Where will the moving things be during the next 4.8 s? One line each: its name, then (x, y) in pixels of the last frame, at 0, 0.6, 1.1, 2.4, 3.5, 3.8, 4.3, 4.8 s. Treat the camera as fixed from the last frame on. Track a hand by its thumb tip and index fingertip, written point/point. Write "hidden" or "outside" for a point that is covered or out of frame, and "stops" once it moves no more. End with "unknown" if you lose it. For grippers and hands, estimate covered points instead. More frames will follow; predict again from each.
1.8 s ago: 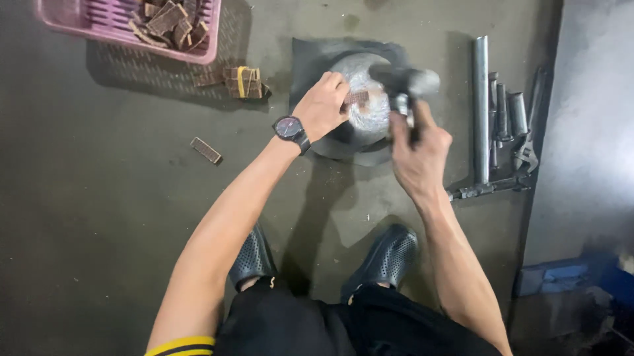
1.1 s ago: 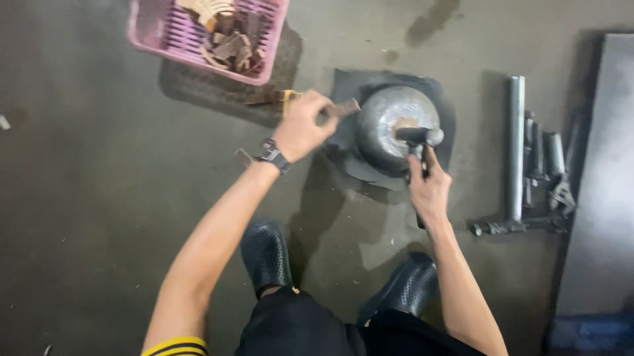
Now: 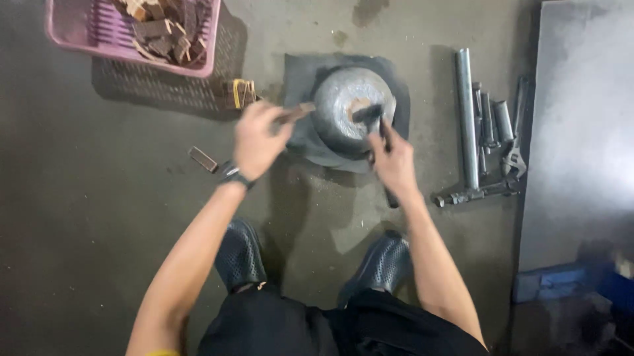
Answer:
metal hammer: (374, 129) (372, 121) (368, 118) (390, 122) (372, 134) (372, 136) (387, 121) (393, 125)
brown ribbed strip: (295, 113) (345, 108) (344, 112) (349, 110) hidden hidden hidden hidden
brown ribbed strip: (203, 159) (203, 159) (203, 159) (203, 159) (203, 159) (207, 162) (340, 116) (351, 111)
left hand: (289, 126)/(280, 112) (344, 116)/(341, 106) (338, 121)/(336, 106) (345, 121)/(342, 109) (187, 111)/(176, 100) (207, 160)/(204, 142) (334, 127)/(332, 111) (344, 120)/(339, 110)
right hand: (370, 134)/(375, 126) (372, 129)/(382, 109) (366, 132)/(378, 108) (378, 135)/(396, 108) (367, 144)/(380, 124) (366, 144)/(382, 125) (383, 132)/(392, 112) (380, 139)/(397, 112)

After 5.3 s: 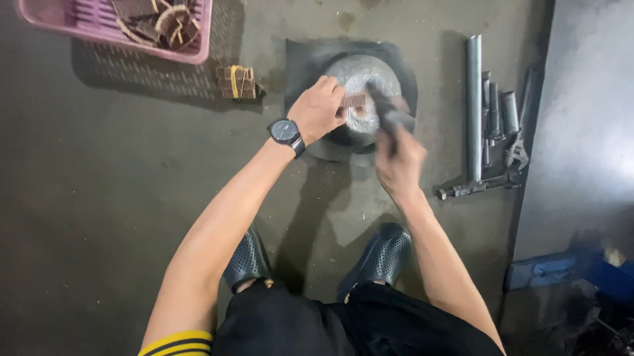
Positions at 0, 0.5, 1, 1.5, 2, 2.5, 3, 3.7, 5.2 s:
metal hammer: (388, 119) (374, 116) (373, 111) (400, 119) (397, 119) (380, 117) (374, 116) (387, 118) (387, 127)
left hand: (341, 115)/(339, 99) (339, 115)/(337, 102) (340, 119)/(339, 101) (349, 117)/(351, 98) (343, 115)/(343, 101) (341, 112)/(339, 102) (340, 118)/(339, 101) (335, 103)/(330, 95) (244, 101)/(233, 69)
right hand: (391, 127)/(398, 112) (378, 124)/(384, 109) (376, 129)/(383, 100) (398, 131)/(408, 110) (389, 133)/(403, 110) (388, 129)/(392, 129) (371, 129)/(386, 103) (382, 130)/(395, 107) (382, 135)/(388, 122)

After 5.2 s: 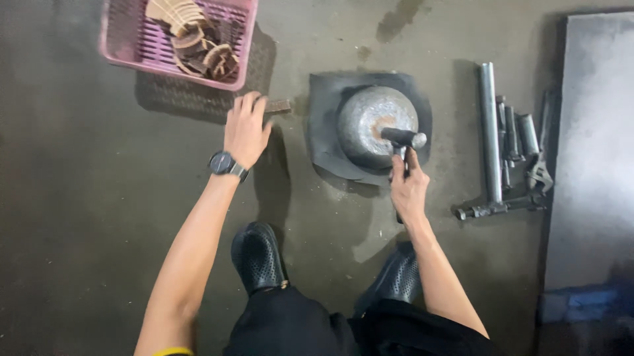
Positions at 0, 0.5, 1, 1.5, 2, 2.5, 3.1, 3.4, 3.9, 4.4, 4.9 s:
metal hammer: (401, 151) (408, 137) (390, 142) (395, 129) (409, 129) (401, 140) (411, 134) (401, 133) (396, 149) (380, 149) (295, 163)
bundle of brown strips: (239, 136) (239, 136) (239, 136) (239, 136) (239, 136) (239, 136) (239, 136) (239, 136) (239, 136) (238, 137) (268, 128)
yellow rubber band: (238, 136) (238, 136) (238, 136) (238, 136) (238, 136) (238, 136) (238, 136) (238, 136) (247, 134) (257, 131) (268, 128)
brown ribbed strip: (276, 106) (368, 135) (369, 130) (369, 128) (373, 129) (372, 130) (372, 127) (371, 130) (314, 94) hidden hidden
left hand: (273, 128)/(265, 101) (361, 146)/(364, 133) (363, 138)/(360, 128) (360, 139)/(357, 124) (372, 148)/(367, 134) (365, 139)/(363, 128) (363, 137)/(362, 126) (359, 138)/(359, 128) (306, 104)/(299, 92) (248, 152)/(233, 122) (241, 119)/(273, 110)
right hand: (397, 158)/(402, 146) (402, 147)/(416, 130) (388, 150)/(401, 131) (392, 152)/(400, 124) (402, 141)/(414, 121) (397, 153)/(415, 134) (402, 148)/(408, 136) (393, 149)/(408, 127) (391, 157)/(405, 142) (374, 161)/(386, 136) (308, 173)/(293, 144)

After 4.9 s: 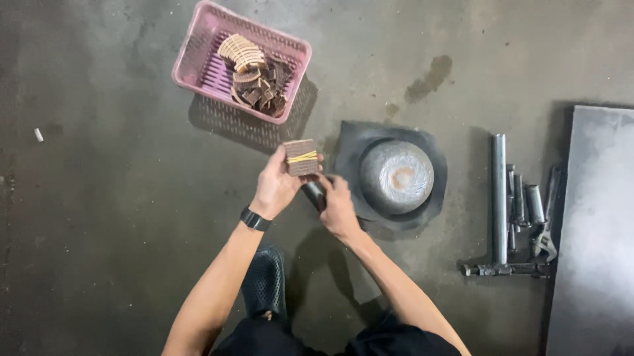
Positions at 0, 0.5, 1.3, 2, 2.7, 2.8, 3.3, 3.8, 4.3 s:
bundle of brown strips: (301, 157) (342, 173) (356, 176) (376, 171) (386, 169) (386, 169) (390, 167) (404, 185) (393, 167)
yellow rubber band: (302, 157) (324, 166) (358, 179) (376, 171) (385, 169) (385, 169) (391, 165) (401, 187) (389, 165)
left hand: (279, 146)/(307, 143) (328, 161)/(350, 163) (347, 171)/(360, 161) (370, 184)/(367, 170) (380, 186)/(373, 169) (382, 184)/(375, 168) (383, 175)/(378, 159) (393, 195)/(384, 185) (386, 179)/(377, 169)
right hand: (327, 203)/(318, 175) (350, 184)/(347, 170) (373, 179)/(378, 166) (390, 178)/(402, 162) (389, 182)/(399, 180) (392, 182)/(399, 178) (421, 168)/(423, 166) (468, 167)/(468, 166) (396, 177)/(399, 172)

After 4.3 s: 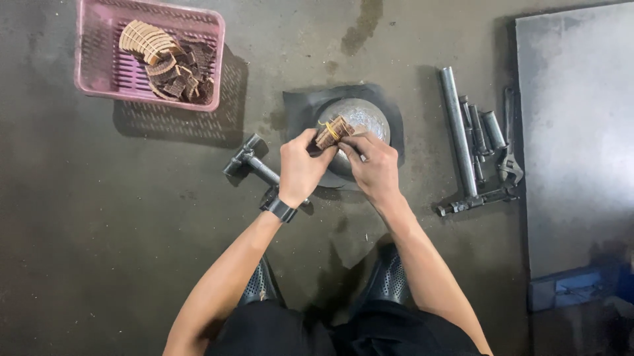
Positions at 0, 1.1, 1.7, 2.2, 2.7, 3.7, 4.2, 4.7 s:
metal hammer: (256, 165) (256, 165) (256, 165) (259, 170) (359, 133) (398, 141) (391, 148) (362, 144)
bundle of brown strips: (333, 133) (304, 143) (240, 153) (210, 156) stops
yellow rubber band: (333, 132) (464, 105) outside hidden hidden hidden hidden hidden
brown ribbed strip: hidden hidden hidden hidden (199, 148) (345, 138) (341, 136) (338, 134)
left hand: (334, 147)/(324, 138) (304, 155)/(303, 143) (252, 160)/(255, 149) (218, 164)/(205, 155) (201, 153)/(196, 145) (338, 137)/(335, 136) (332, 143)/(332, 131) (334, 143)/(329, 132)
right hand: (343, 143)/(346, 136) (479, 94)/(472, 101) (364, 83)/(379, 46) (297, 190)/(298, 178) (364, 151)/(368, 144) (386, 148)/(400, 143) (380, 154)/(388, 150) (364, 156)/(373, 136)

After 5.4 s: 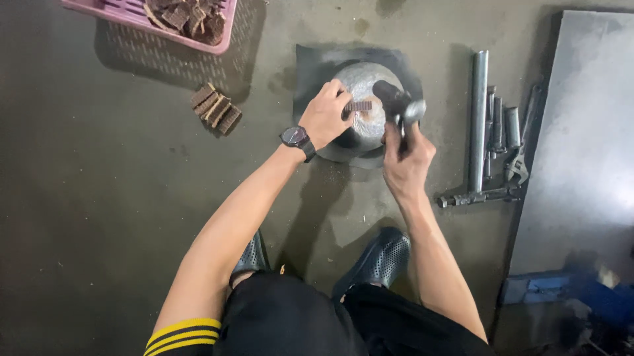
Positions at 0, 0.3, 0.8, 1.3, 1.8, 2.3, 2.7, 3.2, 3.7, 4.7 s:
metal hammer: (397, 114) (391, 111) (397, 118) (397, 118) (392, 118) (381, 121) (379, 118) (385, 127) (381, 127) (399, 126)
brown ribbed strip: (359, 106) (357, 106) (358, 107) (358, 108) (357, 108) (354, 107) (355, 106) (300, 62) hidden hidden
brown ribbed strip: hidden hidden hidden hidden hidden hidden hidden hidden (194, 94) (355, 109)
left hand: (353, 117)/(350, 102) (350, 120)/(346, 104) (348, 116)/(346, 103) (360, 121)/(368, 114) (350, 117)/(347, 104) (348, 117)/(346, 104) (344, 118)/(344, 104) (290, 72)/(283, 62) (184, 97)/(174, 86) (350, 116)/(348, 100)
right hand: (385, 127)/(390, 121) (386, 128)/(392, 112) (385, 127)/(391, 112) (391, 125)/(393, 114) (381, 130)/(393, 110) (378, 128)/(386, 115) (378, 129)/(390, 108) (379, 130)/(389, 116) (375, 128)/(386, 117) (391, 132)/(400, 116)

